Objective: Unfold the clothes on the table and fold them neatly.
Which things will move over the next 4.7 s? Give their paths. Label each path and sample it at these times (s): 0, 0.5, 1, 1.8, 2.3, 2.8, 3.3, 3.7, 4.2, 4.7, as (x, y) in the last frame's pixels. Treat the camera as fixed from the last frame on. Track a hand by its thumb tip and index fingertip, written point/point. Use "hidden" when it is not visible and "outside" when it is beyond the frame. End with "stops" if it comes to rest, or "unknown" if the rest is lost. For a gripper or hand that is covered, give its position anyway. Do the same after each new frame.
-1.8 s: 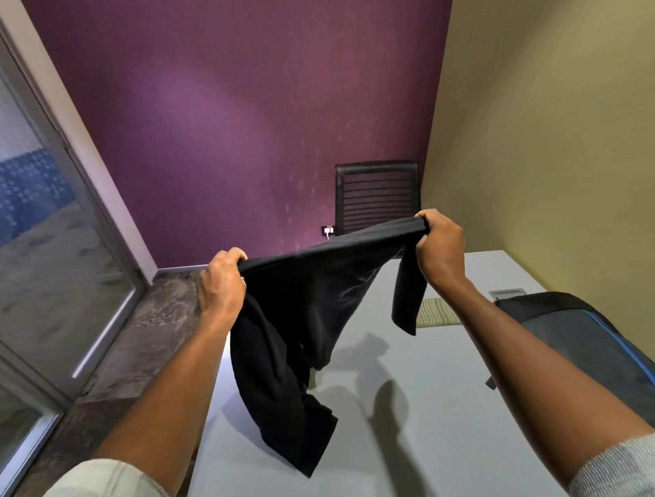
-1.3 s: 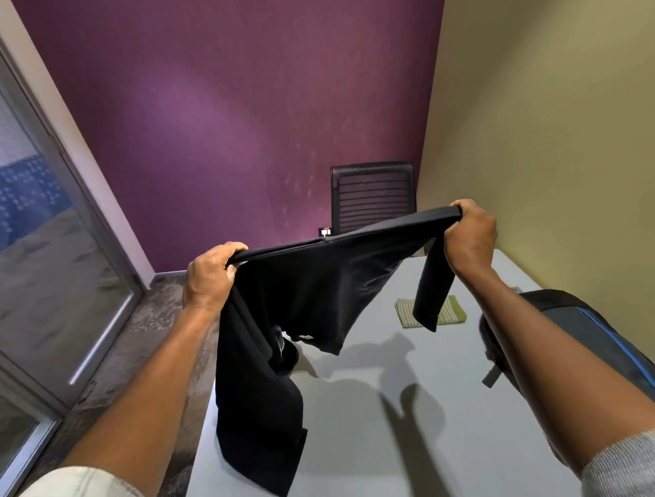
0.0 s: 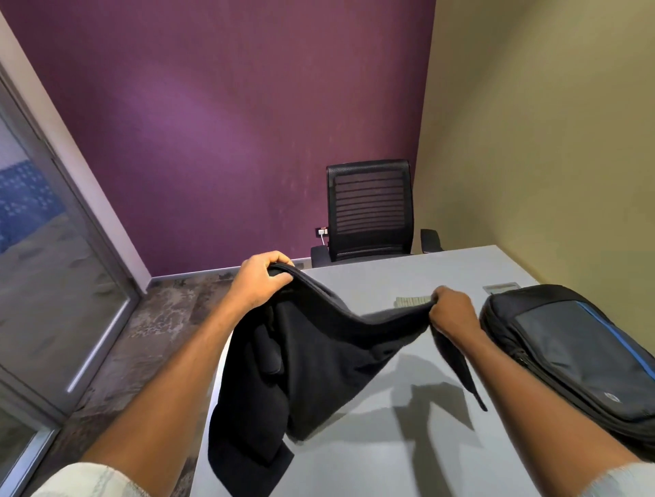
black long-sleeved sweatshirt: (307, 359) (289, 376) (297, 357) (353, 340) (368, 326) (372, 325) (354, 324) (347, 316) (354, 287) (357, 309)
left hand: (289, 277)/(292, 270) (307, 275)/(314, 277) (283, 282)/(284, 280) (333, 258)/(338, 247) (357, 252)/(347, 238) (340, 290)/(329, 277) (311, 339)/(305, 328) (255, 289)/(251, 269) (271, 253)/(252, 243) (191, 252)/(209, 251)
right hand: (443, 310)/(436, 305) (336, 350)/(341, 326) (352, 286)/(354, 300) (349, 242)/(357, 237) (351, 226)/(360, 222) (357, 230)/(366, 226) (360, 227)/(369, 223) (384, 230)/(388, 221) (408, 194)/(412, 193) (403, 248)/(408, 247)

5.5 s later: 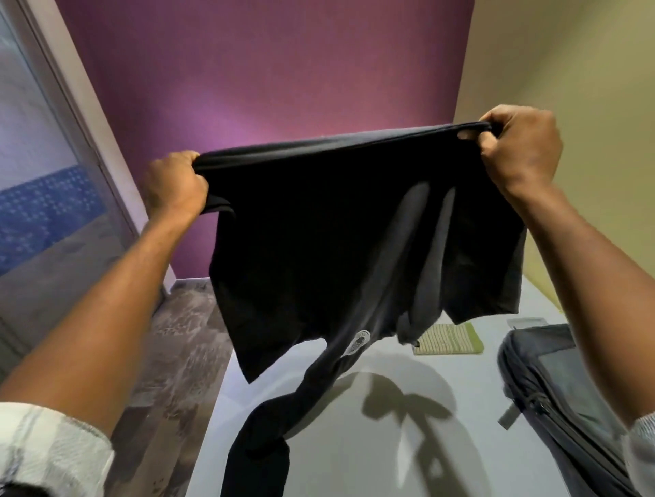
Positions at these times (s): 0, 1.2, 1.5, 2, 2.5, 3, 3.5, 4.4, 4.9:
black long-sleeved sweatshirt: (348, 246) (347, 395) (356, 370) (349, 222) (340, 300) (350, 401) (343, 422) stops
left hand: (185, 184)/(200, 167) (277, 373)/(290, 373) (291, 333)/(296, 327) (274, 163)/(280, 149) (245, 315)/(254, 301) outside/(230, 469) outside outside/(282, 477) outside/(364, 474)
right hand: (481, 135)/(482, 125) (438, 367)/(423, 359) (425, 329)/(420, 324) (437, 173)/(427, 159) (445, 301)/(430, 280) outside outside outside outside

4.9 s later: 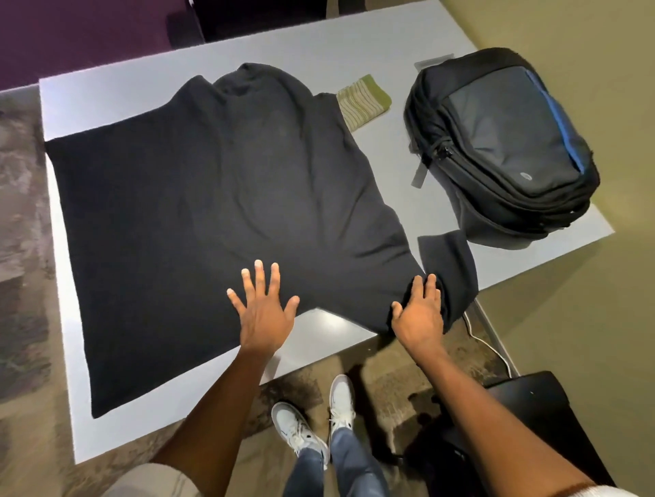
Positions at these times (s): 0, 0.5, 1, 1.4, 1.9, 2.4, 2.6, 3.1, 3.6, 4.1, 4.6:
left hand: (293, 294)/(271, 265) (296, 293)/(270, 267) (213, 311)/(178, 296) (203, 321)/(165, 306) (337, 339)/(342, 318) (357, 359)/(348, 350) (340, 352)/(323, 364) (297, 336)/(293, 330) (205, 322)/(170, 305) (209, 302)/(178, 282) (218, 304)/(188, 284)
right hand: (396, 304)/(421, 278) (395, 299)/(416, 270) (352, 275)/(365, 247) (340, 285)/(356, 249) (341, 301)/(344, 267) (345, 302)/(345, 269) (345, 302)/(345, 269) (348, 289)/(348, 264) (351, 275)/(356, 249) (303, 260)/(309, 232) (321, 254)/(332, 227)

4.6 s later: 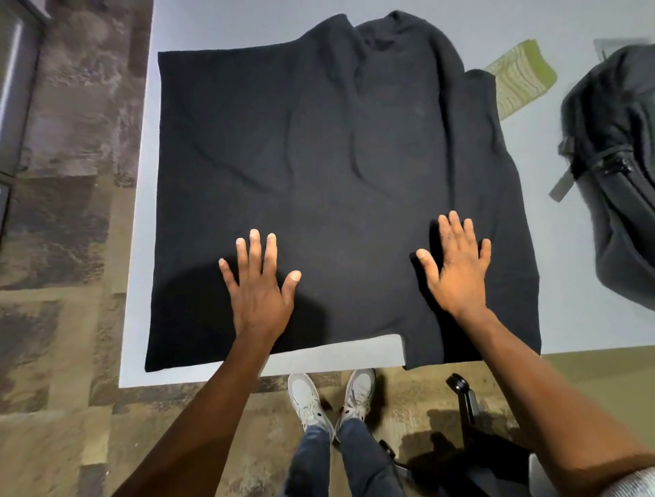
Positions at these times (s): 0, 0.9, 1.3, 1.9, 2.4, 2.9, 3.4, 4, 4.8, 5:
black long-sleeved sweatshirt: (338, 195) (334, 190) (330, 188) (332, 189) (334, 190) (333, 184) (330, 172) (336, 163) (337, 168) (334, 169)
left hand: (293, 270)/(266, 239) (299, 205)/(278, 170) (270, 198)/(237, 165) (271, 198)/(238, 164) (272, 197)/(238, 164) (271, 199)/(240, 167) (323, 53)/(306, 29) (331, 58)/(334, 45) (334, 89)/(327, 96) (319, 83)/(306, 66)
right hand: (423, 250)/(443, 220) (387, 188)/(398, 160) (410, 177)/(430, 150) (380, 184)/(397, 156) (380, 183)/(396, 157) (380, 182)/(395, 158) (385, 48)/(381, 37) (348, 20)/(346, 24) (350, 18)/(345, 8) (308, 59)/(299, 43)

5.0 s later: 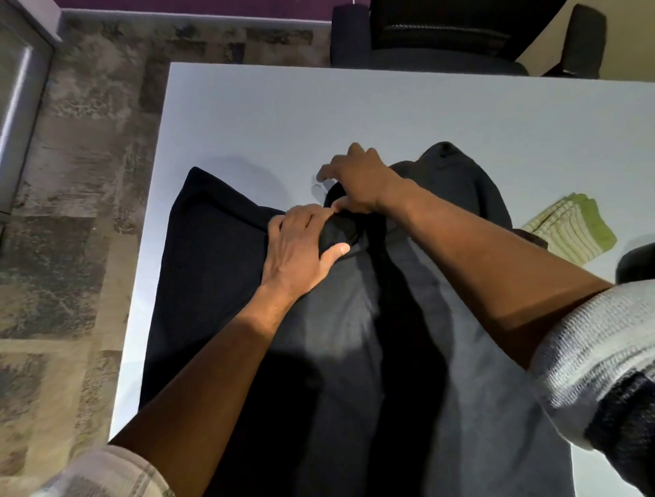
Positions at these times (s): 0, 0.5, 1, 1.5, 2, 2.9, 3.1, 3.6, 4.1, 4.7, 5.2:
black long-sleeved sweatshirt: (353, 343) (350, 348) (351, 346) (344, 340) (341, 324) (339, 312) (336, 311) (335, 310) (333, 308) (333, 303) (331, 303)
left hand: (344, 243)/(329, 215) (298, 262)/(287, 245) (299, 262)/(288, 249) (293, 257)/(286, 248) (277, 211)/(273, 213) (227, 220)/(181, 202) (235, 212)/(210, 184) (272, 209)/(242, 176) (295, 216)/(268, 180) stops
right hand: (332, 204)/(324, 180) (367, 155)/(366, 147) (341, 213)/(320, 194) (404, 129)/(399, 103) (416, 168)/(431, 169) (430, 195)/(462, 174) (409, 198)/(424, 173) (382, 175)/(381, 162) (375, 148)/(362, 143) (359, 119)/(351, 103) (430, 166)/(454, 148)

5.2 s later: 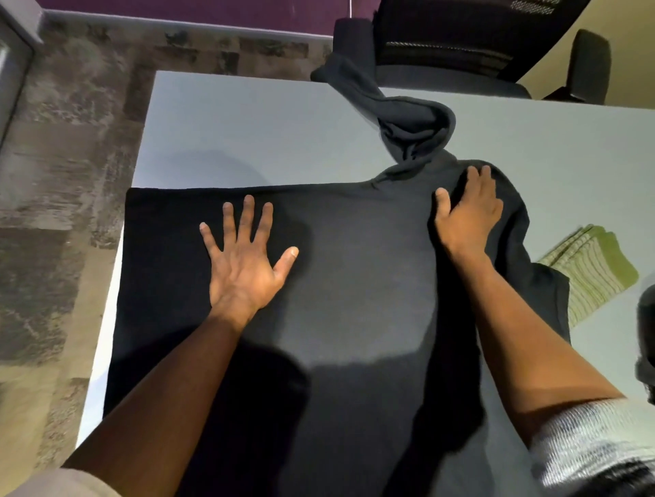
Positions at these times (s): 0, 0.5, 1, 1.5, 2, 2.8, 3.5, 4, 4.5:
black long-sleeved sweatshirt: (333, 343) (337, 345) (341, 363) (345, 388) (343, 412) (385, 374) (394, 357) (402, 357) (362, 378)
green striped folded cloth: (586, 273) (586, 273) (586, 273) (586, 273) (586, 273) (600, 262) (610, 241) (610, 244) (607, 246)
left hand: (290, 246)/(261, 206) (292, 247)/(262, 206) (266, 368)/(230, 323) (258, 429)/(222, 381) (408, 430)/(392, 367) (564, 332)/(583, 285) (589, 287)/(575, 245) (596, 288)/(570, 224) (398, 412)/(376, 353)
right hand: (440, 192)/(465, 173) (397, 264)/(423, 232) (433, 328)/(454, 295) (418, 399)/(436, 356) (471, 409)/(496, 370) (577, 318)/(577, 274) (595, 274)/(610, 250) (583, 286)/(606, 255) (493, 418)/(518, 381)

